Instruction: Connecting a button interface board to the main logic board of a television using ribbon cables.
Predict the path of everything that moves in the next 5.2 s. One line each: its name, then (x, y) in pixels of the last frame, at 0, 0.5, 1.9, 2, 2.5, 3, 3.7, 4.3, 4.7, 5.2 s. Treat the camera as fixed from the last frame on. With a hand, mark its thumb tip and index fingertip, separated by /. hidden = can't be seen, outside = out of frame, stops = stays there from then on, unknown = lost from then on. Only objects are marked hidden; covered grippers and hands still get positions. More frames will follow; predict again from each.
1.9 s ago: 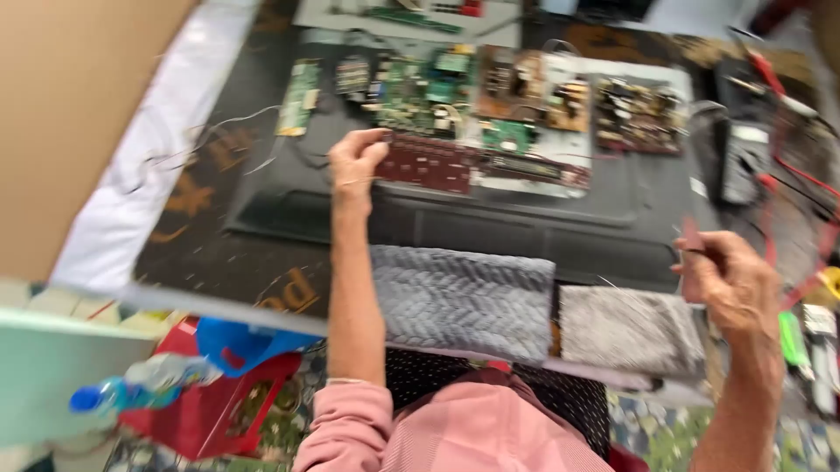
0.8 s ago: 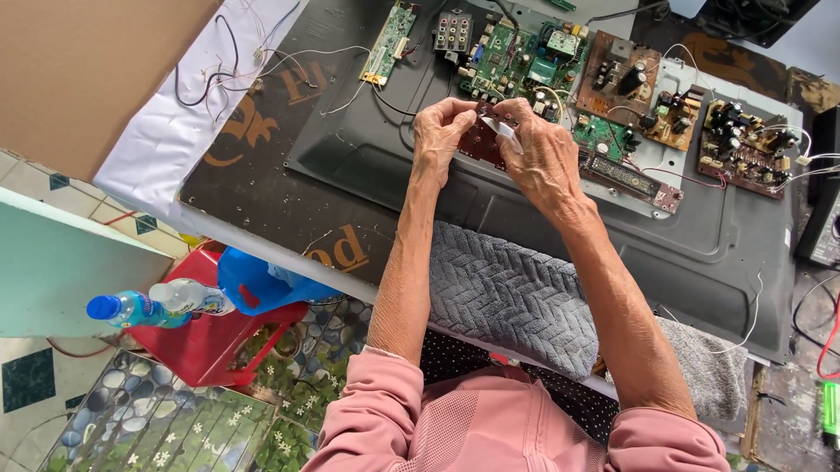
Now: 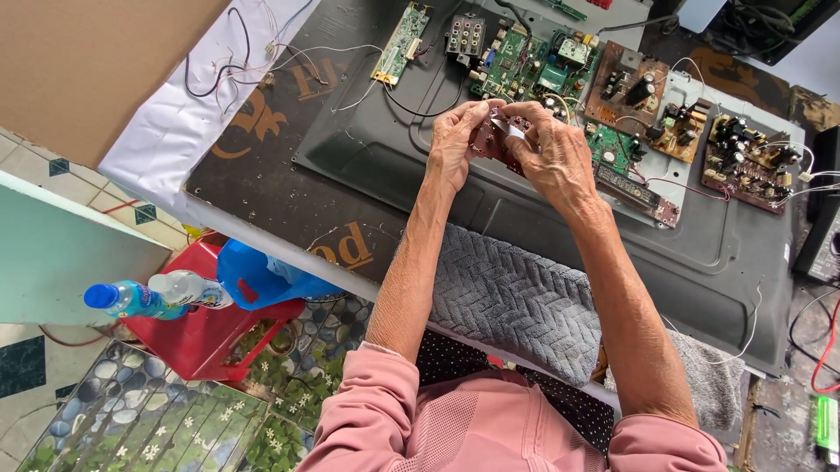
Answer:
maroon button circuit board: (500, 143) (507, 149) (505, 151) (505, 152) (510, 153) (509, 155) (508, 153) (511, 156) (521, 149) (520, 152)
flat metal blade: (514, 132) (521, 138) (521, 140) (521, 141) (520, 137) (520, 141) (521, 142) (529, 137) stops
left hand: (488, 104)/(501, 99) (492, 107)/(499, 106) (496, 109)/(504, 110) (497, 109)/(505, 110) (496, 108)/(504, 109) (496, 110)/(504, 112) (498, 114)/(507, 116) (500, 115)/(507, 117) (510, 131)/(508, 108) (509, 131)/(507, 113)
right hand: (510, 142)/(507, 111) (515, 147)/(506, 118) (514, 144)/(502, 125) (512, 143)/(501, 124) (510, 146)/(500, 125) (509, 147)/(503, 125) (511, 143)/(505, 129) (517, 139)/(509, 123) (528, 131)/(522, 114) (522, 145)/(520, 122)

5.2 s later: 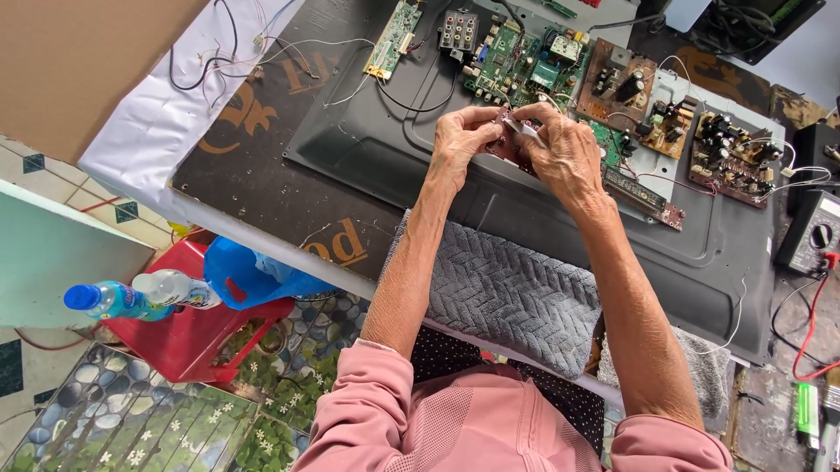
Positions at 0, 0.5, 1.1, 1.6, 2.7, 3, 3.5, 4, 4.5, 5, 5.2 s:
flat metal blade: (529, 131) (526, 131) (526, 133) (527, 129) (523, 128) (524, 127) (525, 127) (524, 125) (535, 120) (535, 114) (536, 113)
right hand: (517, 139)/(515, 117) (516, 138)/(516, 119) (517, 138)/(519, 125) (518, 134)/(522, 122) (516, 132)/(511, 114) (517, 131)/(512, 114) (516, 132)/(516, 107) (516, 131)/(516, 105) (527, 128)/(531, 113) (521, 119)/(530, 109) (528, 119)/(530, 107)

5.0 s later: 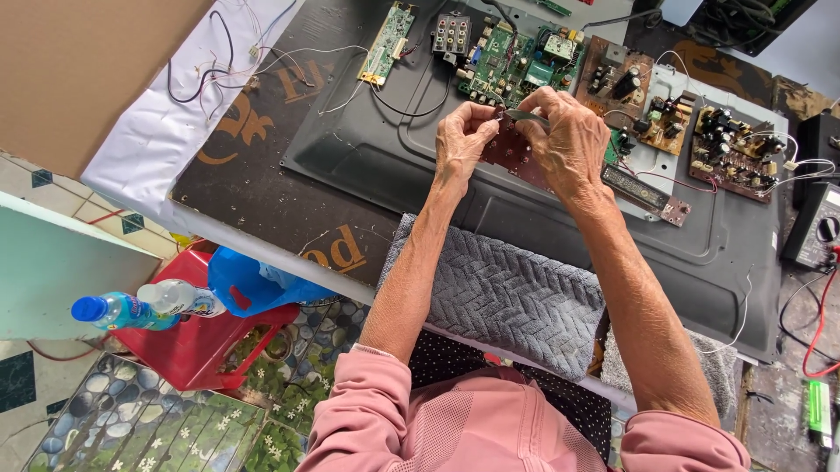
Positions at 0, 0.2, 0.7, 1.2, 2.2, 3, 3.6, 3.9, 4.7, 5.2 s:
maroon button circuit board: (513, 149) (514, 151) (518, 153) (519, 151) (528, 160) (524, 156) (506, 152) stops
flat metal blade: (528, 117) (529, 115) (528, 116) (528, 111) hidden (784, 340) stops
right hand: (515, 122)/(523, 111) (522, 121)/(524, 110) (523, 113)/(523, 110) (521, 108)/(527, 103) (827, 317)/(837, 308) (673, 175)/(668, 171) (499, 122)/(505, 125) (503, 119)/(498, 123) (493, 118)/(494, 118) (500, 121)/(500, 118)

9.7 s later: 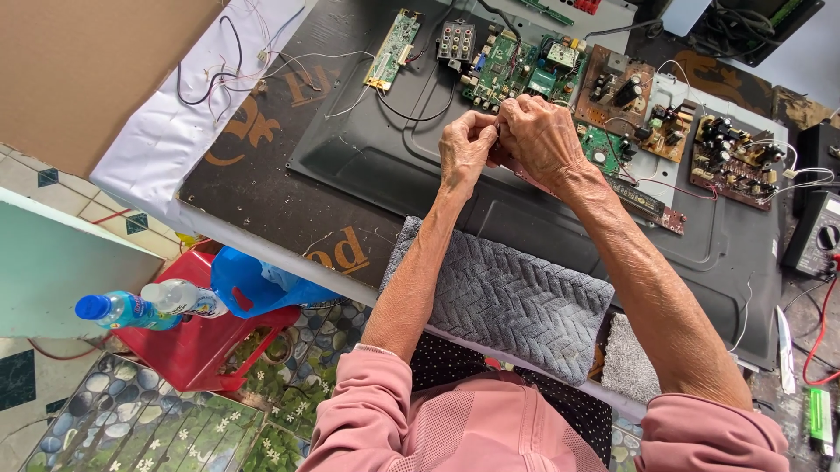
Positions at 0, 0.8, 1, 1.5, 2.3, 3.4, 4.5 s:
maroon button circuit board: (512, 161) (532, 155) (526, 154) (526, 154) (522, 162) (523, 157) (523, 155)
left hand: (491, 130)/(500, 123) (493, 126)/(502, 117) (491, 124)/(498, 111) (493, 125)/(495, 106) (492, 130)/(492, 132) (499, 128)/(501, 108) (501, 121)/(500, 117)
right hand: (504, 128)/(510, 123) (528, 105)/(526, 102) (532, 112)/(525, 113) (524, 120)/(521, 114) (519, 126)/(516, 122) (526, 121)/(520, 113) (529, 116)/(525, 111)

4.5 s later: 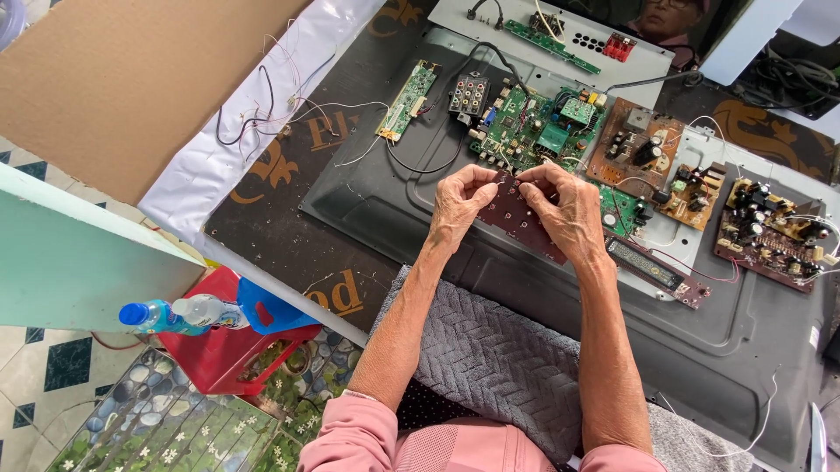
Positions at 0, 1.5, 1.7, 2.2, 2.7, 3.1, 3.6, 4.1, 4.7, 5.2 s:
maroon button circuit board: (520, 218) (519, 220) (519, 221) (517, 210) (507, 209) (504, 215) (518, 225) (500, 220) (502, 215) (524, 214)
right hand: (523, 184)/(520, 178) (520, 185)/(517, 177) (518, 186)/(515, 179) (524, 175)/(521, 165) (508, 180)/(506, 170) (494, 181)/(495, 179) (509, 188)/(501, 179) (496, 184)/(496, 182) (502, 175)/(500, 173) (527, 160)/(523, 161)

